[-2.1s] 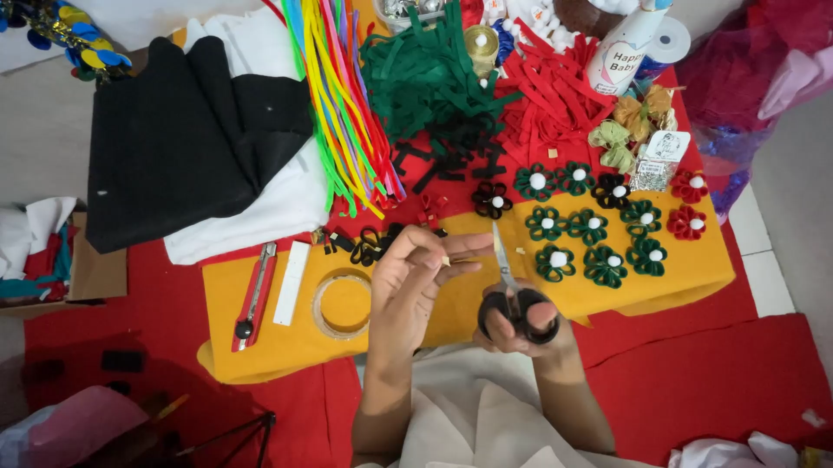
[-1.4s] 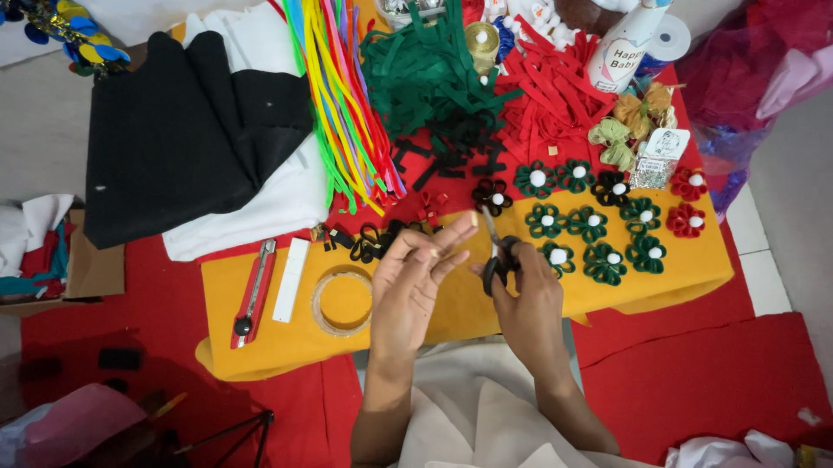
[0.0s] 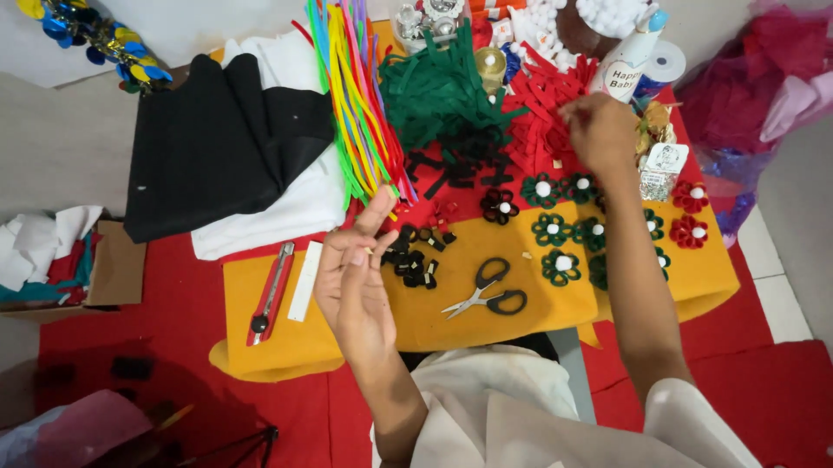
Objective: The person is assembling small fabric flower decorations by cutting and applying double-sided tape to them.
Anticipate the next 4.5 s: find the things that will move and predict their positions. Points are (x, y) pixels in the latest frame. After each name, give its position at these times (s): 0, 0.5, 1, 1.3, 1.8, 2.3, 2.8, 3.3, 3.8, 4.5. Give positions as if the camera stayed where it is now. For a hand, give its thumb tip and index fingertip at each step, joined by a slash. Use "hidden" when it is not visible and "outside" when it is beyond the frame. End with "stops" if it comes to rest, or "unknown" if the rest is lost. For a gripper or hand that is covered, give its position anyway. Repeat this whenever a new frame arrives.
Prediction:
black-handled scissors: (484, 296) (484, 296) (484, 296) (484, 296) (484, 296) (484, 296) (484, 296) (484, 296) (484, 296) (495, 312)
red fabric strip: hidden (551, 116) (481, 216) (454, 230) (451, 241) (463, 243) (463, 247) (465, 247) (467, 245) (464, 236)
small piece of tape: (392, 191) hidden hidden hidden (454, 195) (461, 196) (453, 199) (450, 195) (435, 191) (474, 200)
left hand: (364, 247)/(375, 250) (420, 239)/(416, 213) (470, 252)/(446, 194) (460, 255)/(440, 197) (479, 260)/(464, 218) (462, 254)/(476, 226) (462, 253)/(478, 241) (455, 245)/(478, 235) (451, 242)/(469, 224) (466, 242)/(471, 223)
right hand: (567, 114)/(564, 113) (562, 106)/(559, 109) (487, 217)/(497, 200) (480, 235)/(474, 226) (472, 241)/(485, 214) (475, 239)/(493, 219) (466, 243)/(477, 230) (479, 246)/(480, 240) (479, 238)/(478, 243) (487, 241)/(483, 254)

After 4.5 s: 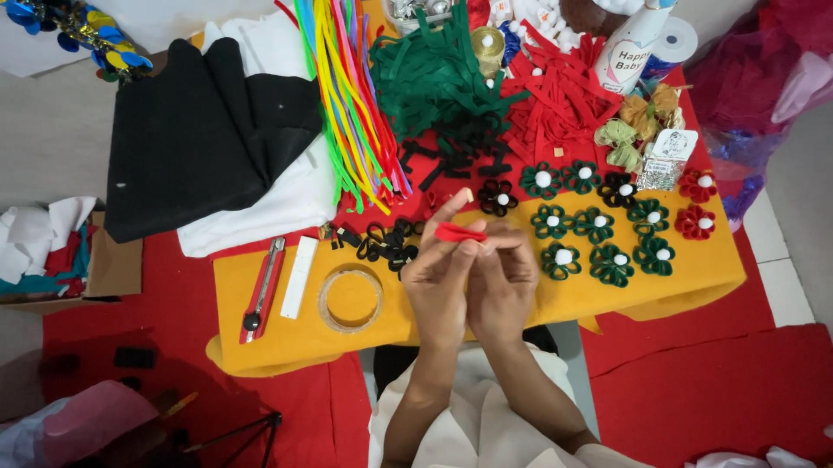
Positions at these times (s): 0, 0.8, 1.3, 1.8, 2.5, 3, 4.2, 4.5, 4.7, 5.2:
black-handled scissors: (488, 310) (500, 322) (534, 274) (529, 275) (482, 292) (478, 300) stops
red fabric strip: (458, 233) (434, 231) (452, 251) (465, 268) (452, 238) (466, 240) (478, 231) (479, 239) (479, 230) (482, 231)
small piece of tape: (469, 195) (416, 187) (440, 203) (455, 213) (434, 197) (441, 211) hidden hidden hidden hidden
left hand: (460, 241)/(465, 220) (441, 238)/(439, 238) (458, 257)/(455, 255) (473, 273)/(460, 272) (455, 244)/(450, 240) (459, 256)/(457, 248) (431, 252)/(440, 241) (437, 254)/(448, 243) (438, 253)/(449, 240) (474, 260)/(465, 217)
right hand: (482, 238)/(479, 251) (515, 329)/(501, 295) (580, 296)/(525, 308) (549, 305)/(542, 301) (493, 295)/(486, 272) (474, 225)/(473, 221) (493, 229)/(494, 230) (499, 223)/(502, 224) (501, 226)/(502, 225) (504, 216)/(512, 216)

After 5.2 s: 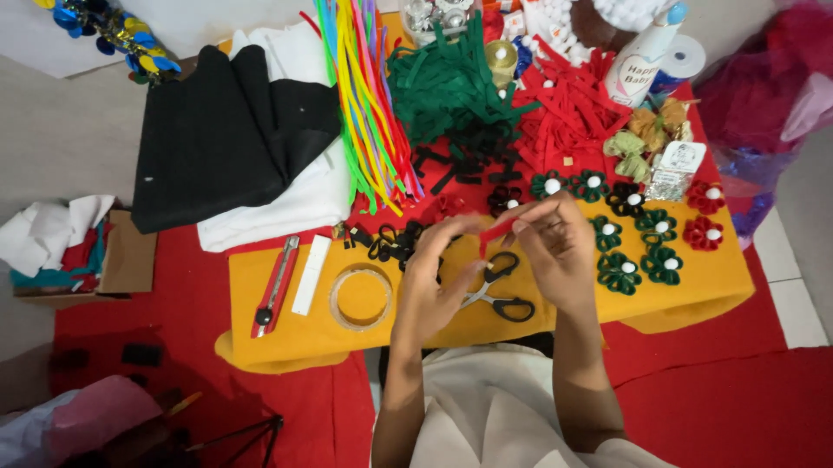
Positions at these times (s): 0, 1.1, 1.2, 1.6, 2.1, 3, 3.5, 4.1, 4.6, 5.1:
red fabric strip: (495, 234) (492, 239) (493, 241) (487, 247) (472, 248) (465, 261) (469, 261) (475, 258) (469, 257) (474, 267)
small piece of tape: hidden (481, 203) (482, 205) (476, 214) (461, 215) (468, 233) (459, 234) (459, 233) (453, 234) (447, 220)
left hand: (487, 260)/(479, 219) (501, 278)/(494, 220) (505, 280)/(498, 224) (499, 259)/(497, 233) (482, 249)/(482, 236) (470, 262)/(487, 266) (472, 258)/(487, 255) (479, 262)/(486, 251) (473, 258)/(476, 246) (477, 266)/(482, 246)
right hand: (517, 220)/(524, 220) (500, 238)/(503, 235) (500, 238)/(502, 235) (492, 241)/(498, 242) (488, 249)/(488, 247) (498, 274)/(502, 266) (488, 267)/(512, 261) (492, 249)/(500, 253) (486, 249)/(490, 249) (487, 254)/(487, 254)

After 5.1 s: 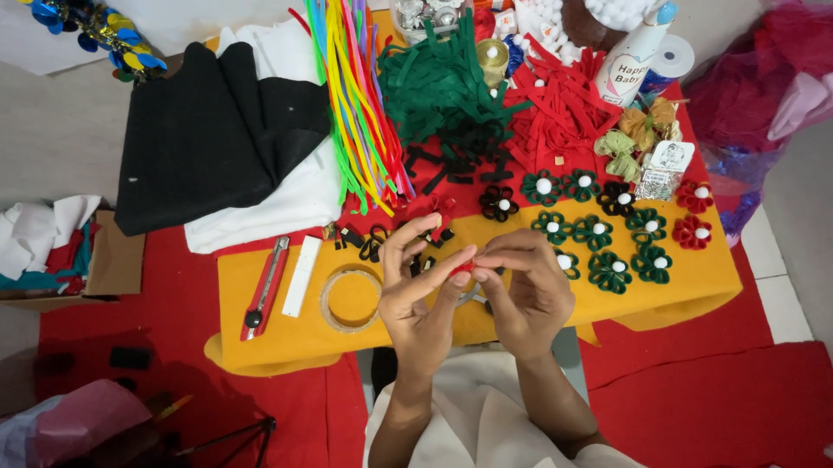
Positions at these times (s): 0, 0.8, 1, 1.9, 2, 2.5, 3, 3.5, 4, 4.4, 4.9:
red fabric strip: (463, 269) (485, 254) (485, 248) (459, 198) (448, 203) stops
red fabric strip: hidden hidden hidden hidden hidden (445, 218) (450, 222) (461, 216) (445, 238) (455, 243) (460, 262)
left hand: (468, 267)/(473, 246) (458, 281)/(462, 235) (471, 288)/(474, 238) (409, 253)/(405, 216) (406, 251)/(402, 215) (400, 247)/(390, 217) (417, 243)/(426, 228) (455, 252)/(451, 223) (460, 257)/(433, 216) (466, 266)/(444, 227) (473, 275)/(462, 250)
right hand: (478, 255)/(479, 254) (494, 251)/(491, 252) (489, 249)/(487, 251) (465, 193)/(466, 188) (466, 196)/(470, 191) (463, 225)/(454, 221) (462, 220)/(457, 215) (486, 216)/(480, 208) (475, 239)/(461, 238) (476, 248)/(464, 247) (472, 254)/(476, 250)

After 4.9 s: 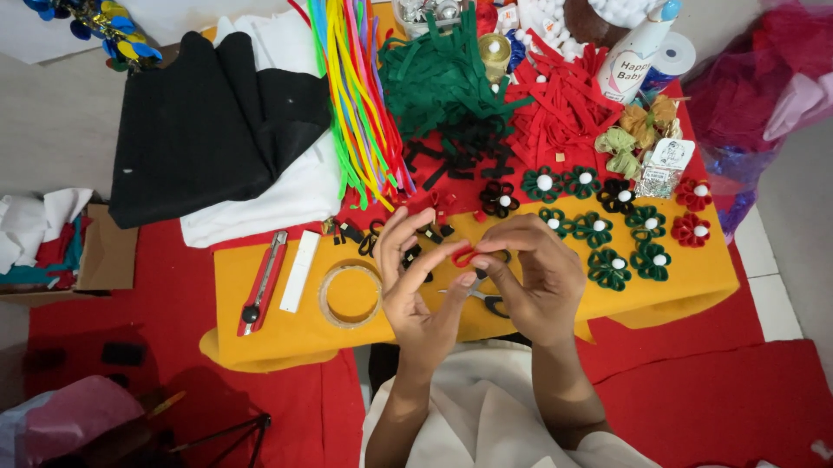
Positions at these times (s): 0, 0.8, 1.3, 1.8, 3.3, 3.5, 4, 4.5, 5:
red fabric strip: (463, 256) (466, 275) (464, 272) (456, 267) (472, 272) (471, 272) (469, 265) (475, 241) (480, 236)
small piece of tape: hidden (460, 218) (473, 225) (484, 271) (483, 268) (482, 267) hidden hidden hidden
left hand: (477, 269)/(466, 244) (482, 274)/(484, 269) (477, 276)/(480, 274) (464, 267)/(467, 266) (477, 273)/(479, 260) (479, 272)/(477, 258) (474, 268)/(472, 248) (463, 264)/(445, 219) (474, 281)/(460, 229)
right hand: (475, 249)/(480, 244) (476, 219)/(464, 213) (480, 217)/(471, 218) (495, 261)/(491, 268) (490, 267)/(488, 262) (487, 266)/(487, 261) (480, 255)/(483, 251) (490, 236)/(486, 238) (496, 232)/(492, 233)

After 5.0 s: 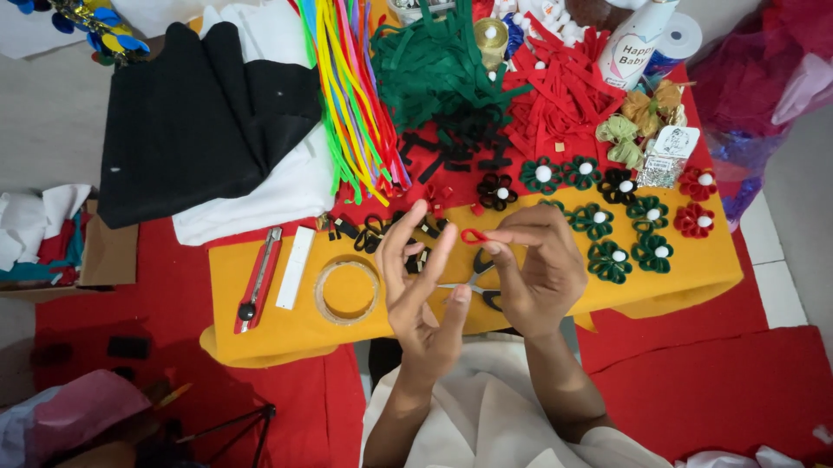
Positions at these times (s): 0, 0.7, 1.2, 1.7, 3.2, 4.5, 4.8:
black-handled scissors: (478, 285) (478, 285) (478, 285) (478, 285) (490, 328) (513, 273) (494, 262)
roll of double-sided tape: (346, 290) (346, 290) (346, 290) (350, 283) (362, 292) (426, 250) (441, 245)
red fabric strip: (474, 237) (456, 179) (449, 193) (449, 193) (449, 193) (449, 193) hidden
short red fabric strip: hidden hidden hidden (541, 147) (469, 242) stops
left hand: (467, 284)/(453, 229) (394, 262)/(389, 223) (379, 249)/(379, 223) (336, 251)/(363, 265) (384, 321)/(348, 249) (419, 283)/(389, 194) (471, 286)/(411, 197)
right hand: (491, 230)/(487, 232) (466, 177)/(466, 176) (464, 190)/(461, 183) (536, 147)/(538, 140) (517, 338)/(501, 300) (469, 277)/(500, 236) (482, 276)/(512, 212)

